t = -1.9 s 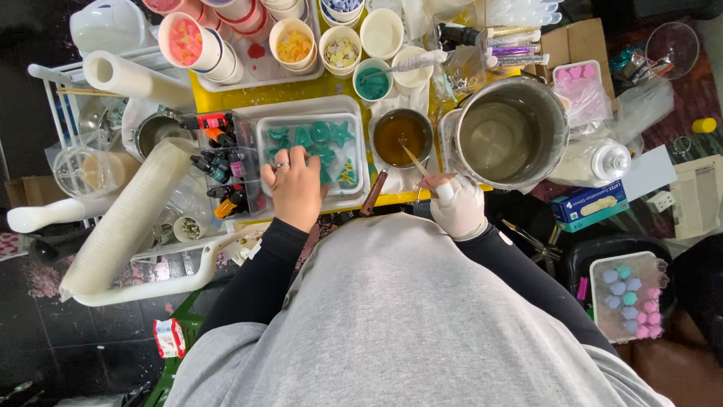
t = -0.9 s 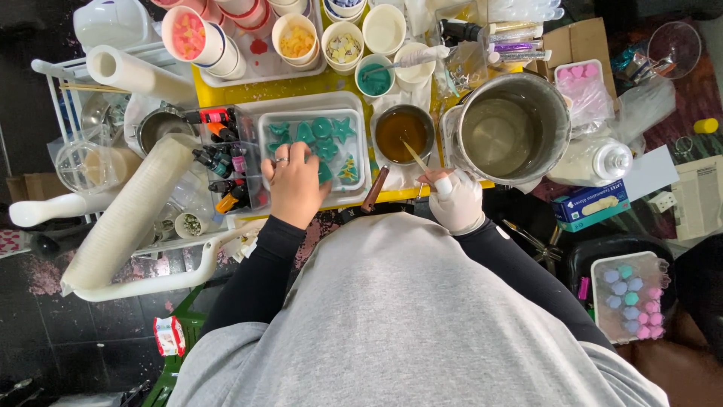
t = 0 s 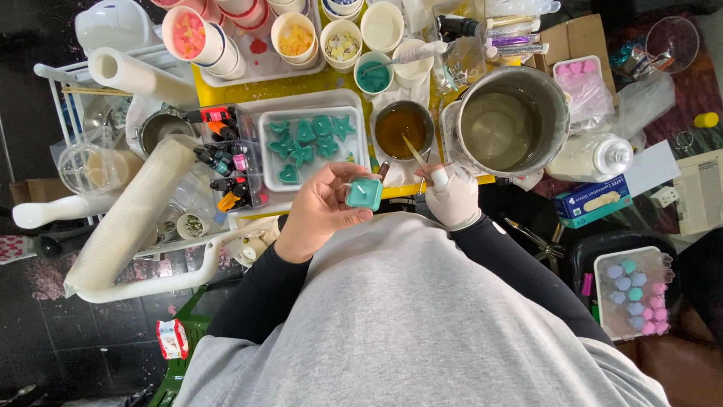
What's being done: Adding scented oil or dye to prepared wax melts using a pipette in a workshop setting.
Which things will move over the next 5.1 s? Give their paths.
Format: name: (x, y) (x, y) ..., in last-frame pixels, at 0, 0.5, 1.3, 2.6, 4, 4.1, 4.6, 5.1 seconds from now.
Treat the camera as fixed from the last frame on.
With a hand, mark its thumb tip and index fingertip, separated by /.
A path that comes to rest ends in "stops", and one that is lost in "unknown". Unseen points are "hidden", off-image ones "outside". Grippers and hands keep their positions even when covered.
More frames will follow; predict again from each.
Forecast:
square teal wax candle: (363, 193) (361, 185) (367, 163) (423, 180) (421, 184) stops
clear plastic pipette: (425, 165) (429, 163) (435, 163) (497, 181) (496, 185) stops
left hand: (369, 216)/(365, 171) (370, 204)/(363, 169) (373, 178)/(364, 146) (428, 199)/(413, 151) (426, 204)/(407, 150) (425, 203)/(407, 150) (422, 204)/(403, 151) (420, 203)/(400, 150)
right hand: (426, 173)/(425, 169) (426, 172)/(430, 164) (435, 180)/(441, 168) (547, 199)/(544, 181) (542, 203)/(544, 189) (542, 204)/(545, 190) (529, 204)/(538, 190) (534, 208)/(546, 200)

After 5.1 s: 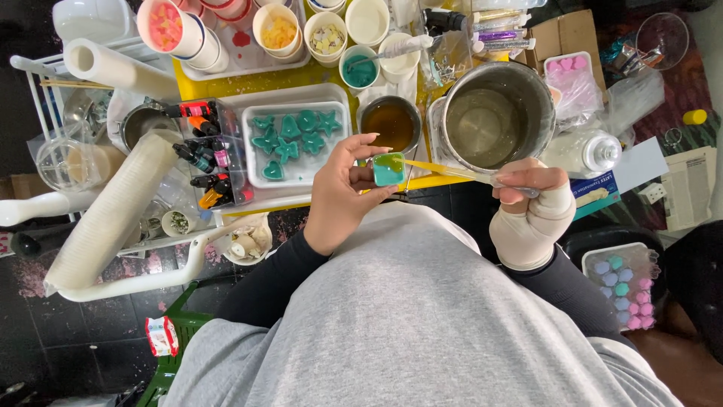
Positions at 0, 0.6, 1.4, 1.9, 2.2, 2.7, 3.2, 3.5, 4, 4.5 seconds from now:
square teal wax candle: (389, 170) (389, 168) (390, 171) (392, 175) (393, 176) (393, 175) (380, 167) (357, 161) (349, 162) (351, 159)
clear plastic pipette: (467, 174) (470, 187) (469, 183) (464, 184) (462, 179) (470, 176) (473, 169) (410, 167) (396, 160) (399, 159)
left hand: (393, 190)/(373, 136) (393, 188)/(373, 136) (394, 189)/(375, 137) (395, 193)/(378, 141) (396, 195)/(379, 142) (396, 194)/(380, 142) (384, 184)/(365, 138) (365, 177)/(340, 136) stops
right hand: (500, 191)/(513, 184) (494, 201)/(511, 192) (491, 193)/(512, 189) (475, 185)/(499, 184) (469, 183)/(493, 178) (488, 184)/(510, 171) (485, 186)/(510, 187) (402, 185)/(413, 180) (401, 176)/(394, 174) (406, 180)/(398, 173)

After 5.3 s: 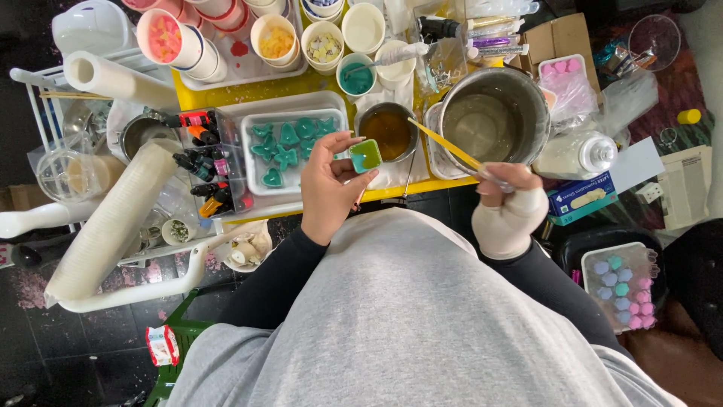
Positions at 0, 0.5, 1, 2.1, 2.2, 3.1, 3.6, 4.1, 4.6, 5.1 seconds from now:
square teal wax candle: (365, 156) (388, 154) (386, 155) (383, 159) (384, 159) (383, 160) (384, 160) (382, 161) (381, 162) (361, 158)
clear plastic pipette: (461, 155) (474, 168) (459, 165) (452, 172) (452, 174) (436, 190) (429, 191) (427, 189) (424, 192) (435, 176)
left hand: (374, 175)/(349, 137) (396, 171)/(371, 126) (394, 173)/(371, 129) (391, 177)/(366, 131) (391, 177)/(366, 131) (389, 179)/(365, 133) (390, 179)/(365, 133) (388, 179)/(365, 135) (387, 180)/(364, 136) (371, 176)/(343, 135)
right hand: (480, 178)/(499, 170) (532, 183)/(524, 168) (506, 172)/(506, 163) (498, 177)/(499, 167) (497, 180)/(500, 170) (450, 210)/(478, 203) (433, 221)/(461, 209) (428, 218)/(456, 204) (425, 224)/(453, 207) (440, 204)/(460, 199)

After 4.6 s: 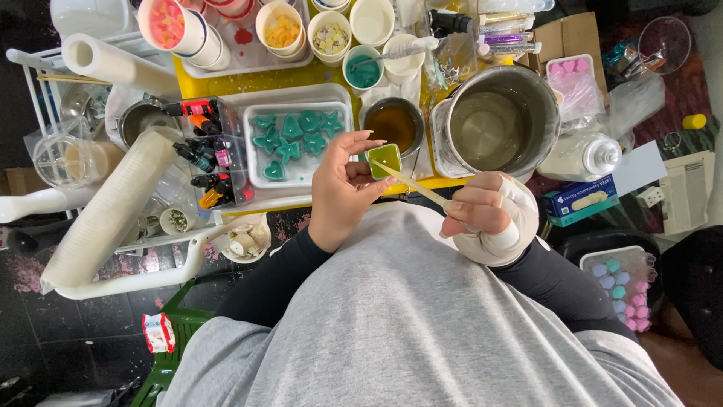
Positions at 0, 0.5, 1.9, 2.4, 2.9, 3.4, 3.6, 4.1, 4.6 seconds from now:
square teal wax candle: (384, 161) (364, 155) (356, 159) (363, 155) (390, 153) (404, 167) (401, 169) stops
clear plastic pipette: (427, 193) (439, 176) (401, 159) (415, 157) (515, 128) (485, 133) (474, 130) (463, 135) (470, 135)
left hand: (390, 179)/(367, 134) (374, 174)/(346, 131) (365, 175)/(348, 144) (371, 169)/(356, 138) (397, 171)/(384, 137) (409, 185)/(395, 140) (406, 188)/(392, 140) (400, 190)/(386, 143) (400, 190)/(386, 141)
right hand: (427, 225)/(456, 209) (443, 204)/(464, 201) (405, 178)/(405, 167) (417, 175)/(419, 161) (581, 133)/(566, 132) (564, 109)/(533, 114) (544, 104)/(516, 110) (523, 107)/(501, 112) (538, 110)/(516, 121)

